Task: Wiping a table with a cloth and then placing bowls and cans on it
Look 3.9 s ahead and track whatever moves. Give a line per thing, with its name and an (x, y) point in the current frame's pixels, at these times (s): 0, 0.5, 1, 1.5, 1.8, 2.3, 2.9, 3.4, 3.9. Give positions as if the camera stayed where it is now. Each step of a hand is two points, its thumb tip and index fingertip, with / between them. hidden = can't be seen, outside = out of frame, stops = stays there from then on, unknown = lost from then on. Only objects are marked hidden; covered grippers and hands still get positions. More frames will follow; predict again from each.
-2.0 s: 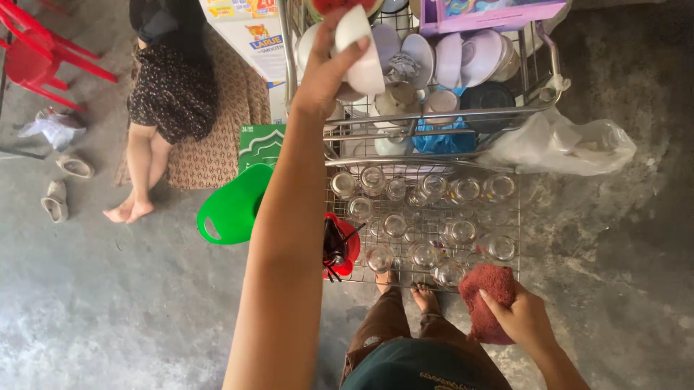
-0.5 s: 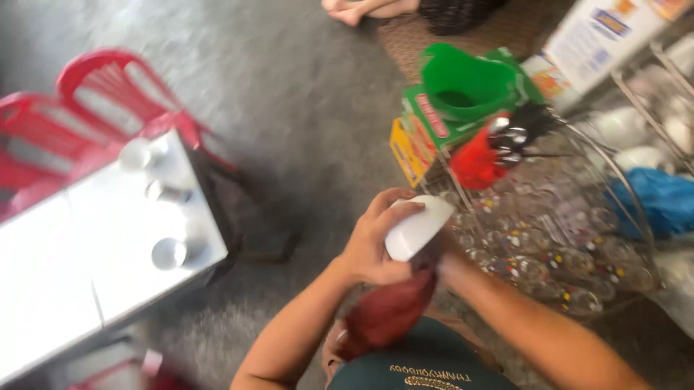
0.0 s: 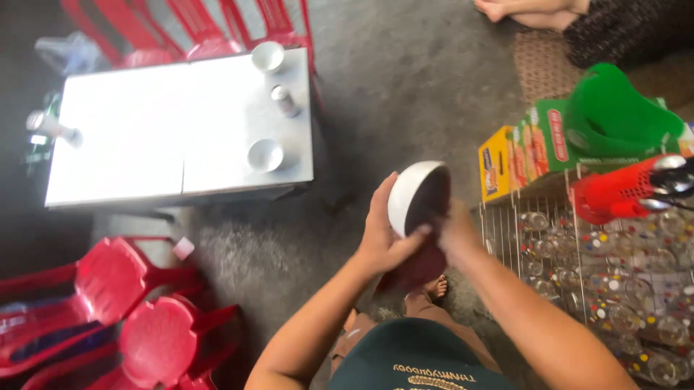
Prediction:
red cloth: (421, 244) (389, 200) (404, 216) (355, 253) (316, 329) (268, 167) (278, 108) (235, 128) (247, 107)
white bowl: (418, 199) (343, 240) (337, 262) (315, 275) (246, 268) (207, 207) (197, 142) (167, 79) (194, 48)
left hand: (424, 235)/(394, 174) (353, 237)/(345, 199) (338, 254)/(352, 216) (315, 257)/(318, 224) (279, 285)/(246, 245) (236, 222)/(212, 190) (220, 174)/(211, 148) (171, 98)/(175, 99) (199, 74)/(204, 71)
right hand: (424, 211)/(422, 199) (386, 220)/(382, 205) (373, 224)/(360, 205) (334, 225)/(325, 214) (341, 239)/(335, 226) (262, 186)/(259, 178) (250, 141)/(242, 135) (226, 123)/(240, 125) (239, 104)/(253, 112)

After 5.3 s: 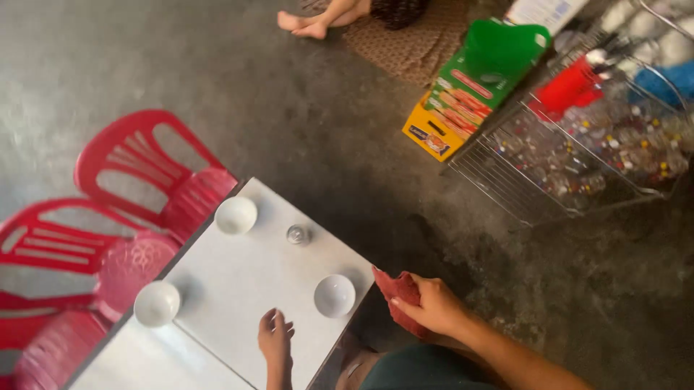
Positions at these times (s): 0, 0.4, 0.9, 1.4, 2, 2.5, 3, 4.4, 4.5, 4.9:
red cloth: (399, 298) (546, 292) outside outside outside outside outside (606, 344) outside outside
left hand: (275, 311)/(275, 310) (386, 236)/(384, 232) (591, 195)/(584, 193) outside (666, 22)/(661, 18) outside outside outside/(552, 378) outside outside
right hand: (395, 301)/(401, 277) (542, 291)/(543, 295) outside outside outside outside outside (603, 328)/(578, 324) outside/(607, 389) outside

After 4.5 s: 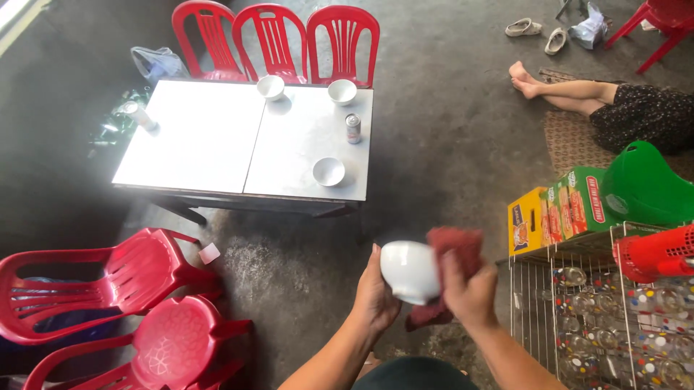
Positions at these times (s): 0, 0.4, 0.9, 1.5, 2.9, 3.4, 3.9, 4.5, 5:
red cloth: (450, 265) (372, 273) (352, 200) (338, 152) (298, 148) (380, 208) (404, 273) (447, 329) outside
white bowl: (410, 271) (360, 281) (270, 187) (256, 112) (241, 119) (251, 129) (187, 145) stops
left hand: (372, 247)/(402, 247) (350, 276)/(358, 254) (311, 233)/(300, 203) (283, 151)/(264, 126) (239, 134)/(241, 137) (247, 144)/(248, 145) (232, 132)/(226, 140) (318, 169)/(315, 158) (506, 220)/(510, 223)
right hand: (449, 256)/(442, 256) (357, 280)/(364, 267) (332, 215)/(333, 196) (312, 160)/(315, 154) (299, 133)/(307, 140) (396, 189)/(405, 198) (438, 259)/(442, 273) (489, 337)/(477, 343) outside

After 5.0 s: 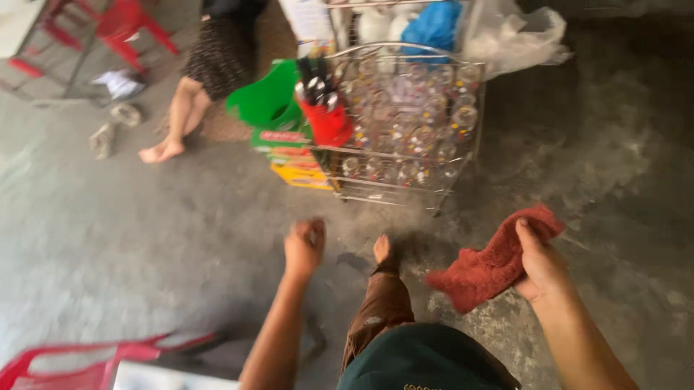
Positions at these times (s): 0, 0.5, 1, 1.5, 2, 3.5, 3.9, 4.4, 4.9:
red cloth: (493, 262) (483, 184) (484, 142) (489, 140) (428, 75) outside outside outside outside
white bowl: hidden outside outside outside (391, 54) outside outside outside outside
left hand: (319, 229)/(322, 224) outside (337, 1)/(336, 7) outside (372, 76)/(377, 75) outside outside outside outside
right hand: (522, 220)/(514, 227) (521, 143)/(500, 158) (518, 106)/(506, 127) (496, 126)/(499, 129) (419, 89)/(417, 65) outside outside outside outside

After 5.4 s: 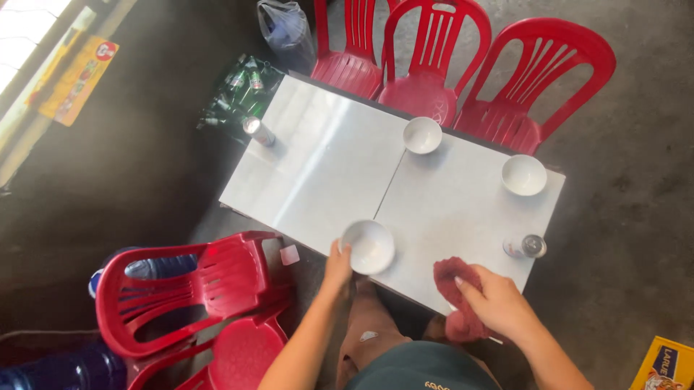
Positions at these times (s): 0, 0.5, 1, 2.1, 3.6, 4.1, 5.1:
red cloth: (460, 295) (412, 257) (431, 253) outside outside outside outside
white bowl: (368, 247) (323, 141) (316, 120) (273, 105) stops
left hand: (347, 243)/(348, 236) (302, 126)/(299, 134) (308, 112)/(301, 111) (421, 205)/(407, 186) outside outside outside
right hand: (459, 281)/(456, 279) (414, 247)/(414, 243) (434, 248)/(440, 245) outside outside outside outside

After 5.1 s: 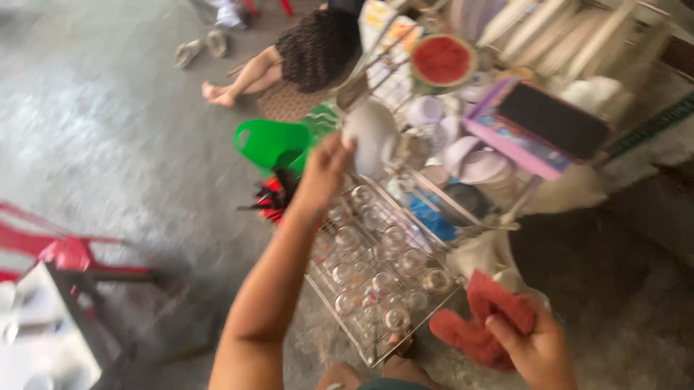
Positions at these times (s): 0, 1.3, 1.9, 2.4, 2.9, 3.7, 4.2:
red cloth: (483, 320) outside outside outside outside outside outside
white bowl: (370, 138) outside outside outside outside outside outside
left hand: (351, 144)/(355, 155) outside outside outside outside outside outside
right hand: (495, 320)/(508, 303) outside outside outside outside outside outside

